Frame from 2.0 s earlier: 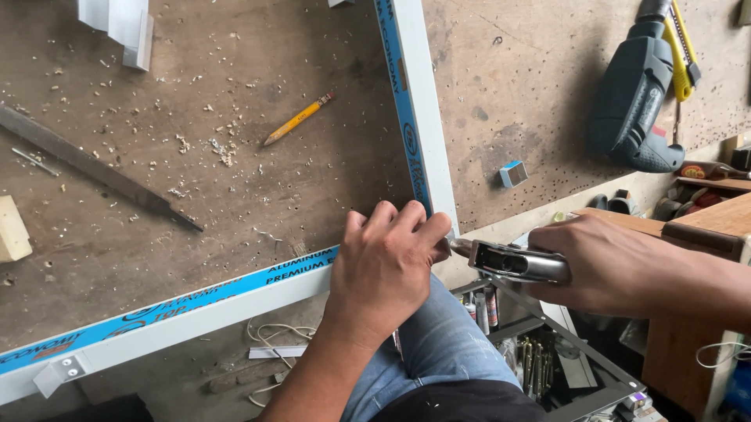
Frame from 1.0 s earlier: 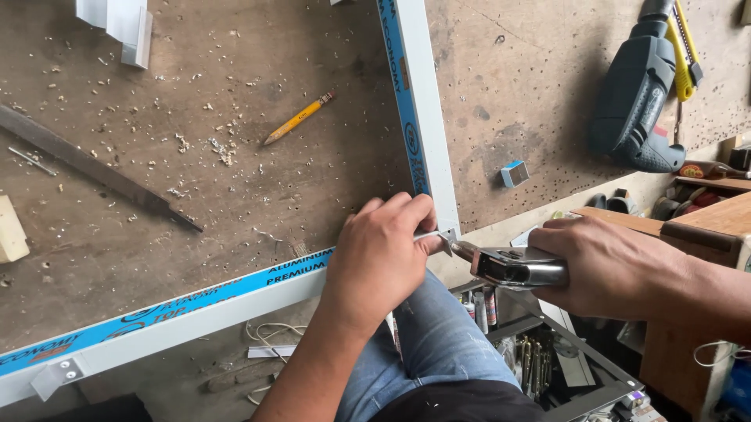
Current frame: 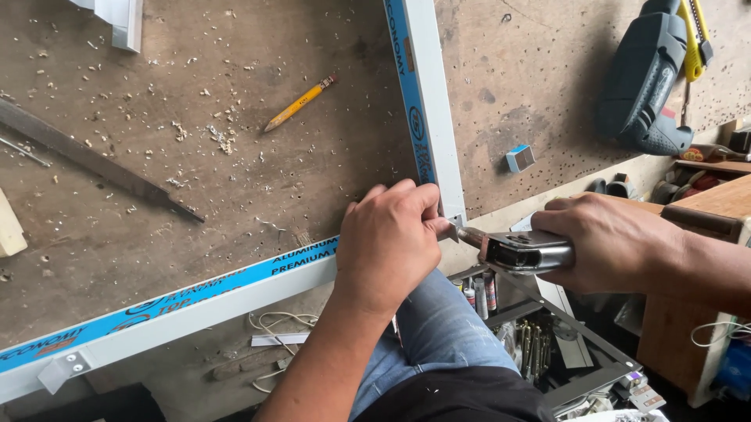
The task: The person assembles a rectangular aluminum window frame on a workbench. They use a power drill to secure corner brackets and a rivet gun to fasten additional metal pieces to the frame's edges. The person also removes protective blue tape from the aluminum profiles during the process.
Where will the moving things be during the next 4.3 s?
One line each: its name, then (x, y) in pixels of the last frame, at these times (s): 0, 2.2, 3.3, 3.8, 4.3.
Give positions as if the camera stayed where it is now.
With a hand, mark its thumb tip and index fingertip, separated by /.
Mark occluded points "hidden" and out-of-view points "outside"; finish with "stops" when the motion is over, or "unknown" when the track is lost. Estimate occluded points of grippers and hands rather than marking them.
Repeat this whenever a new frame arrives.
rectangular white aluminum frame with blue tape: (429, 135) outside stops
right hand: (542, 267)/(553, 253) (127, 202)/(103, 175) outside outside unknown

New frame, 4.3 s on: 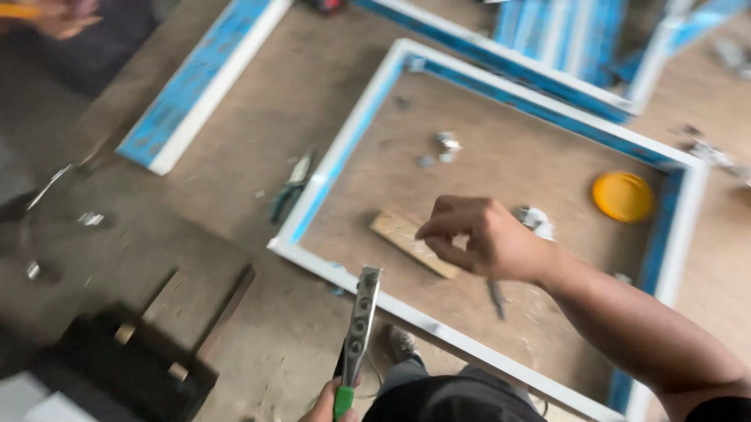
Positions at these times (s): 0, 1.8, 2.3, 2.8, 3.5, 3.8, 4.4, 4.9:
rectangular white aluminum frame with blue tape: (499, 217) (499, 217) (499, 217) (605, 331) (616, 347) (618, 349) (626, 352) (630, 353)
right hand: (424, 237)/(415, 235) outside outside outside outside outside outside outside

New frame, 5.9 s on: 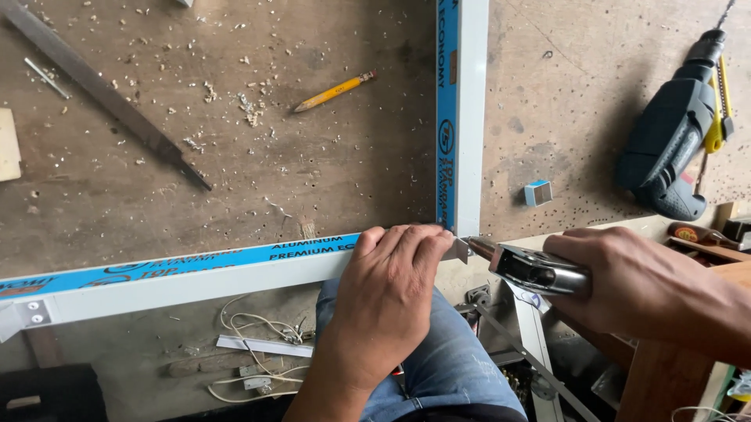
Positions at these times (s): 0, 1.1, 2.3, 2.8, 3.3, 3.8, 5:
rectangular white aluminum frame with blue tape: (460, 135) (478, 122) (445, 108) (444, 98) (468, 121) (461, 119) (451, 76)
hand rivet gun with green and black handles: (542, 272) (540, 272) (550, 269) (544, 274) (539, 257) (550, 267) (550, 271)
left hand: (424, 261)/(450, 243) (432, 270)/(463, 260) (437, 265)/(461, 255) (446, 265)/(460, 252) (428, 268)/(465, 258) (425, 267)/(459, 263) (435, 265)/(460, 258)
right hand: (547, 295)/(570, 290) (578, 269)/(565, 267) (535, 298)/(561, 285) (543, 289)/(547, 270) (544, 290)/(558, 264) (598, 281)/(568, 278) (543, 297)/(549, 279)

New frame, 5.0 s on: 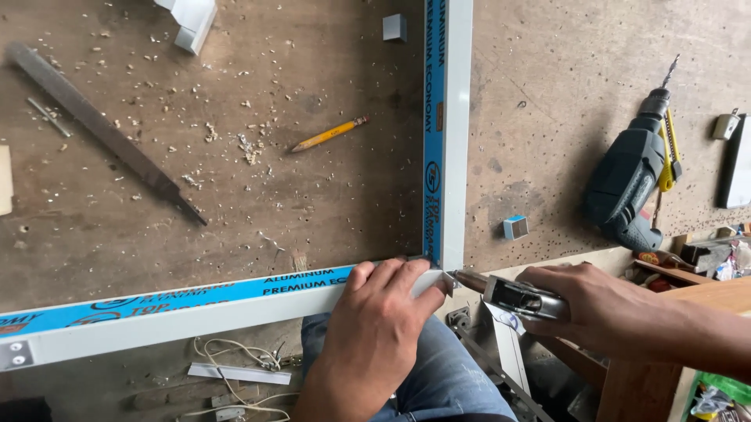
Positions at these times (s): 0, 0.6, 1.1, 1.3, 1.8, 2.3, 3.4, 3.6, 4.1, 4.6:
rectangular white aluminum frame with blue tape: (447, 152) (447, 162) (142, 104) (139, 48) (231, 48) (223, 97) (455, 99) (446, 121) (413, 122) (369, 124)
hand rivet gun with green and black handles: (528, 300) (523, 296) (601, 209) (551, 130) (547, 121) stops
small square aluminum piece with blue tape: (515, 227) (515, 227) (515, 227) (515, 227) (517, 225) (469, 280) (473, 273) (476, 274) (490, 272) (497, 263)
left hand: (424, 298)/(447, 291) (427, 300)/(447, 291) (407, 294)/(443, 292) (398, 267)/(427, 260) (396, 246)/(406, 231) (399, 251)/(406, 229) (409, 251)/(411, 226) (407, 248)/(407, 228) (394, 253)/(389, 226) (362, 261)/(350, 230)
right hand: (522, 326)/(527, 308) (531, 318)/(529, 300) (571, 252)/(601, 256) (535, 155)/(554, 140) (517, 252)/(520, 209) (468, 297)/(469, 274) (472, 287)/(475, 265) (480, 282)/(482, 263) (495, 277)/(493, 259) (503, 272)/(502, 246)

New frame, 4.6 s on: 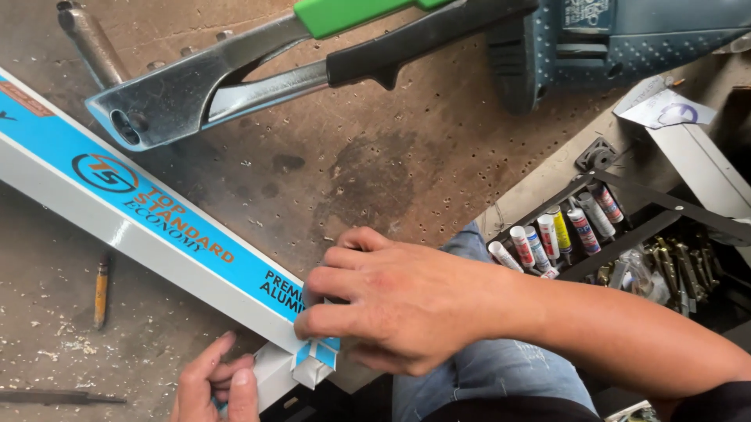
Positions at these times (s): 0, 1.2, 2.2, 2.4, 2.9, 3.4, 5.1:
rectangular white aluminum frame with blue tape: (153, 229) (150, 248) (47, 393) (56, 400) (69, 399) outside outside
small square aluminum piece with blue tape: (322, 352) hidden (321, 349) (330, 344) (331, 338) (311, 357) (367, 234)
left hand: (240, 371)/(225, 335) (245, 377)/(226, 342) (212, 395)/(194, 371) (212, 403)/(191, 385) (216, 402)/(192, 391) (223, 383)/(201, 353) outside
right hand: (342, 352)/(307, 334) (332, 345)/(319, 337) (322, 366)/(306, 340) (330, 361)/(315, 332) (332, 352)/(315, 330) (311, 381)/(292, 355) unknown

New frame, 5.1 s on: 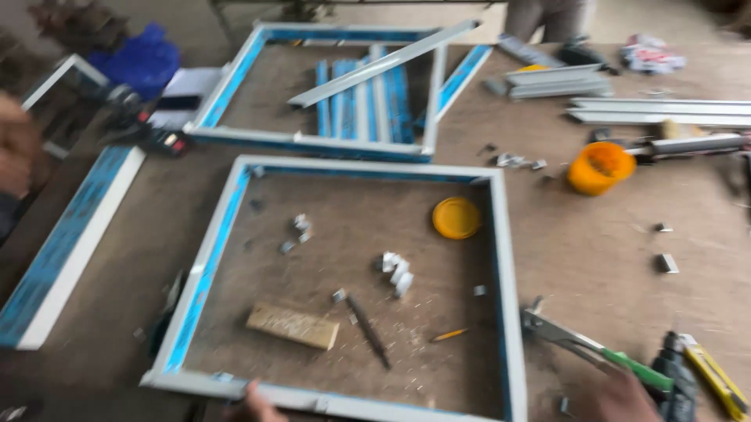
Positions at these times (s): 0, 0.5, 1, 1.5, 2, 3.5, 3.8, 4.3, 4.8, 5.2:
rectangular white aluminum frame with blue tape: (352, 281) (358, 289) (368, 271) (374, 283) (329, 262) (389, 136) (327, 149) (331, 196) (350, 247) (353, 283)
left hand: (279, 387)/(248, 404) (286, 396)/(253, 414) (290, 420)/outside (268, 415)/outside (223, 381)/(226, 373) (251, 286)/(276, 280) (169, 329)/(183, 333) (14, 267)/(72, 250) (67, 312)/(117, 294) (142, 341)/(142, 306)
right hand: (523, 382)/(511, 378) (454, 224)/(477, 205) (491, 236)/(502, 239) (491, 222)/(494, 219) (514, 226)/(519, 213) (528, 382)/(502, 383) (651, 267)/(642, 249) (583, 210)/(568, 214) (516, 337)/(520, 341) (465, 395)/(467, 400)

